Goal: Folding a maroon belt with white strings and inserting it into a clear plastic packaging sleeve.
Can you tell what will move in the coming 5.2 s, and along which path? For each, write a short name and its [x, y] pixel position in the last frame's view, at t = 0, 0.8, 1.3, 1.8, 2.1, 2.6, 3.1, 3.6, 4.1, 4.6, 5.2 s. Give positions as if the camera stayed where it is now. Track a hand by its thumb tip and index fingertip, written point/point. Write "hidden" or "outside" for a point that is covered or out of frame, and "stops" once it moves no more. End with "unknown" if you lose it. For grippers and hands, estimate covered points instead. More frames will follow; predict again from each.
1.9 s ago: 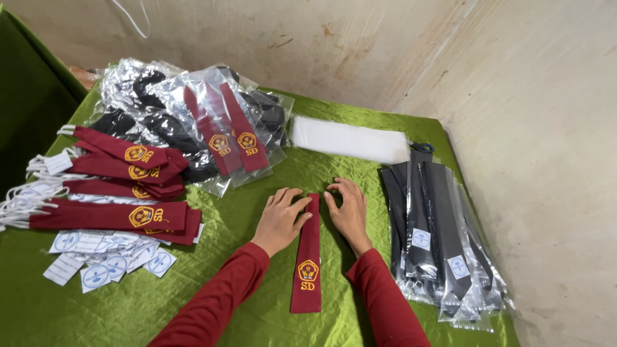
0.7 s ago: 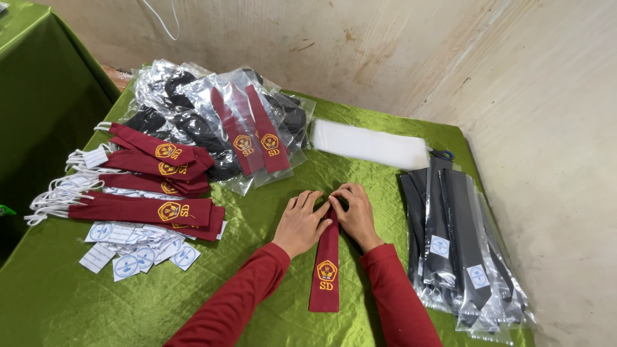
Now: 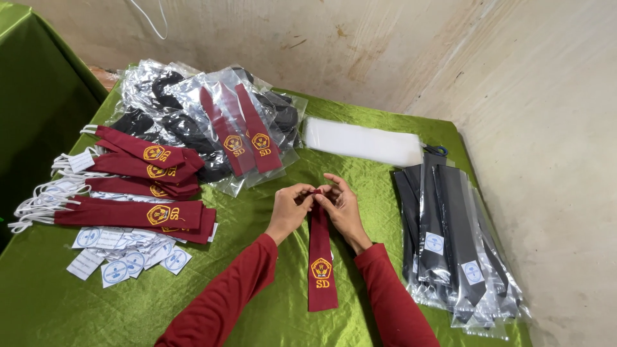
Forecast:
maroon SD tie with white strings: [320, 253] [331, 228] [328, 190] [330, 200] [324, 200] [319, 200] [321, 198] [324, 202] [329, 200] [336, 192] [336, 197]
left hand: [314, 197]/[316, 191] [304, 193]/[303, 190] [283, 182]/[288, 179] [286, 203]/[295, 181] [305, 215]/[308, 190] [312, 214]/[312, 190] [309, 212]/[309, 196] [309, 212]/[310, 197] [296, 195]/[295, 188] [222, 169]/[213, 157] [210, 170]/[210, 167]
right hand: [317, 196]/[325, 173] [306, 207]/[308, 180] [353, 197]/[343, 183] [368, 207]/[352, 191] [312, 212]/[311, 189] [327, 203]/[330, 181] [351, 198]/[357, 189] [339, 203]/[346, 192] [357, 195]/[363, 190] [379, 193]/[381, 187] [385, 194]/[380, 191]

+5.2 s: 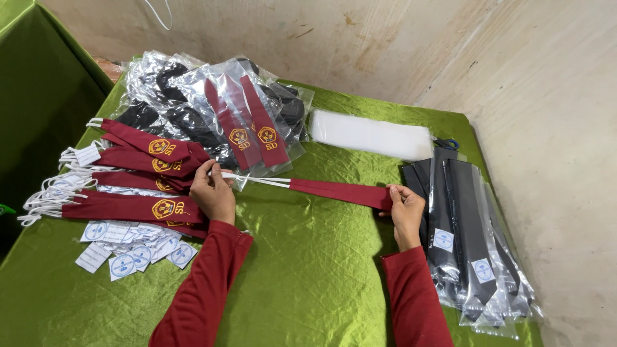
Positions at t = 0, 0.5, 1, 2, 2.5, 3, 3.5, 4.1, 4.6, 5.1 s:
maroon SD tie with white strings: [342, 192] [336, 193] [336, 192] [339, 191] [344, 197] [342, 203] [340, 204] [331, 203] [321, 204] [315, 214]
left hand: [215, 165]/[215, 162] [216, 166]/[215, 163] [198, 162]/[210, 162] [223, 163]/[213, 153] [231, 167]/[194, 146] [187, 163]/[201, 153] [258, 174]/[250, 162] [304, 203]/[297, 192] [303, 184]/[300, 168] [312, 194]/[316, 173]
right hand: [393, 189]/[388, 186] [414, 186]/[399, 188] [425, 189]/[407, 188] [384, 195]/[388, 183] [395, 200]/[389, 197] [427, 184]/[401, 187] [384, 196]/[394, 179] [319, 203]/[324, 180] [321, 195]/[312, 198] [314, 197]/[309, 200]

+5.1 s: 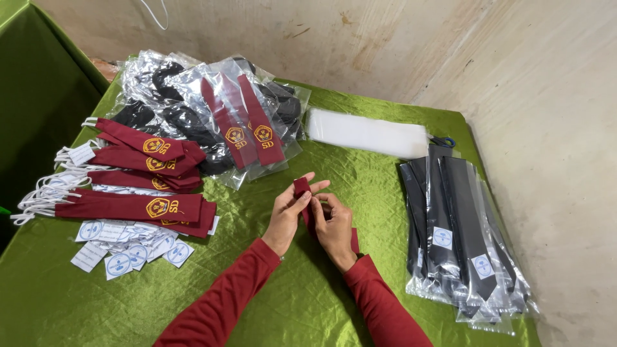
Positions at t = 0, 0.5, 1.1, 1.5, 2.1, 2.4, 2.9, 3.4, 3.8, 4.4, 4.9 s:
maroon SD tie with white strings: [312, 214] [312, 222] [325, 237] [322, 229] [321, 238] stops
clear plastic packaging sleeve: hidden hidden hidden hidden hidden hidden hidden hidden hidden [365, 137] [331, 129]
left hand: [310, 194]/[313, 173] [313, 197]/[328, 196] [338, 221]/[344, 232] [328, 223]/[333, 216] [322, 233]/[316, 237] [321, 238]/[316, 223] [318, 243]/[315, 216] [308, 200]/[307, 194] [303, 181]/[307, 182] [302, 182]/[307, 183] [314, 176]/[296, 150]
right hand: [311, 197]/[307, 200] [326, 195]/[323, 185] [344, 174]/[337, 182] [339, 175]/[335, 182] [330, 184]/[334, 192] [330, 184]/[334, 192] [328, 185]/[336, 193] [346, 177]/[347, 185] [357, 162]/[356, 148] [353, 158]/[356, 159] [365, 115]/[358, 115]

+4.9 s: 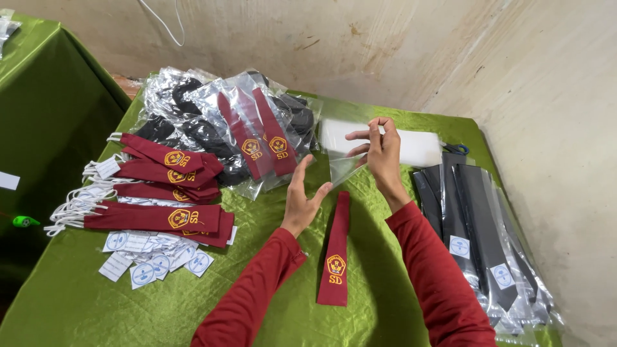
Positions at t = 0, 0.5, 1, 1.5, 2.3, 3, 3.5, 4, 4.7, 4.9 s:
clear plastic packaging sleeve: [345, 138] [345, 147] [328, 152] [329, 152] [324, 151] [336, 147] [341, 147] [342, 148] [343, 154] [344, 157]
left hand: [328, 185]/[311, 159] [335, 200]/[339, 192] [325, 183]/[326, 185] [326, 183]/[326, 186] [332, 184]/[324, 198] [333, 185]/[331, 177] [336, 188]/[335, 172] [335, 215]/[326, 194] [353, 314]/[339, 269] [351, 307]/[338, 268]
right hand: [378, 124]/[371, 124] [370, 136]/[366, 134] [329, 205]/[341, 185] [336, 197]/[346, 185] [341, 197]/[344, 193] [353, 183]/[354, 182] [354, 189]/[356, 187] [353, 193]/[357, 195] [355, 197]/[357, 197] [356, 203]/[357, 204]

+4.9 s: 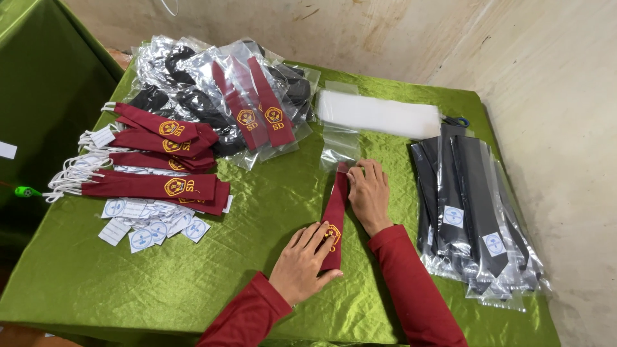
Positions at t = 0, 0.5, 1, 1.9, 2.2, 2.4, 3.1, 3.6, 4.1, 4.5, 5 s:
maroon SD tie with white strings: [334, 218] [331, 215] [331, 201] [330, 179] [331, 178] [330, 176] [331, 181] [336, 177] [334, 175] [325, 183] [335, 178]
clear plastic packaging sleeve: [340, 127] [337, 164] [336, 170] [330, 170] [330, 171] [330, 172] [330, 175] [334, 175] [332, 176] [326, 184] [333, 184]
left hand: [344, 272]/[332, 236] [343, 273]/[329, 238] [337, 278]/[330, 247] [315, 223]/[322, 213] [316, 221]/[320, 215] [317, 222]/[320, 217] [317, 223]/[320, 218] [319, 224]/[322, 220] [317, 230]/[323, 222] [317, 218]/[314, 205] [314, 222]/[310, 186]
right hand: [351, 174]/[352, 174] [343, 211]/[345, 212] [338, 219]/[338, 213] [330, 228]/[329, 215] [328, 226]/[327, 215] [327, 222]/[326, 217] [326, 222]/[328, 221] [327, 223]/[328, 215] [328, 224]/[337, 225] [330, 230]/[329, 229] [339, 211]/[333, 196]

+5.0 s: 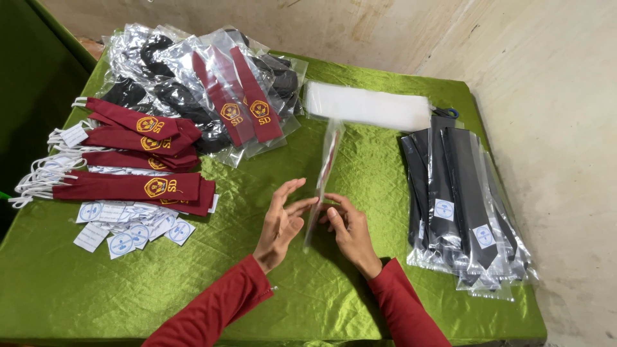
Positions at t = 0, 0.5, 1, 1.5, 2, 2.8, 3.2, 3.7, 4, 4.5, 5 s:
maroon SD tie with white strings: [326, 174] [321, 191] [320, 193] [322, 194] [319, 191] [329, 189] [331, 194] [259, 99] [242, 93] [230, 93] [229, 94]
clear plastic packaging sleeve: [324, 180] [330, 194] [327, 195] [329, 196] [326, 194] [325, 193] [325, 198] [249, 95] [234, 92] [224, 93] [222, 96]
left hand: [305, 222]/[300, 184] [297, 203]/[285, 182] [311, 226]/[317, 209] [313, 228]/[319, 216] [312, 209]/[301, 192] [313, 195]/[318, 175] [313, 195]/[299, 173] [245, 112]/[227, 81] [243, 124]/[237, 100] [251, 132]/[234, 110] [167, 139]/[153, 123]
right hand: [331, 208]/[324, 193] [336, 210]/[337, 187] [342, 206]/[342, 193] [321, 199]/[318, 179] [338, 184]/[342, 173] [338, 194]/[350, 164] [345, 191]/[345, 168] [373, 171]/[368, 166] [372, 170]/[366, 166] [370, 171]/[364, 168] [367, 172]/[361, 170]

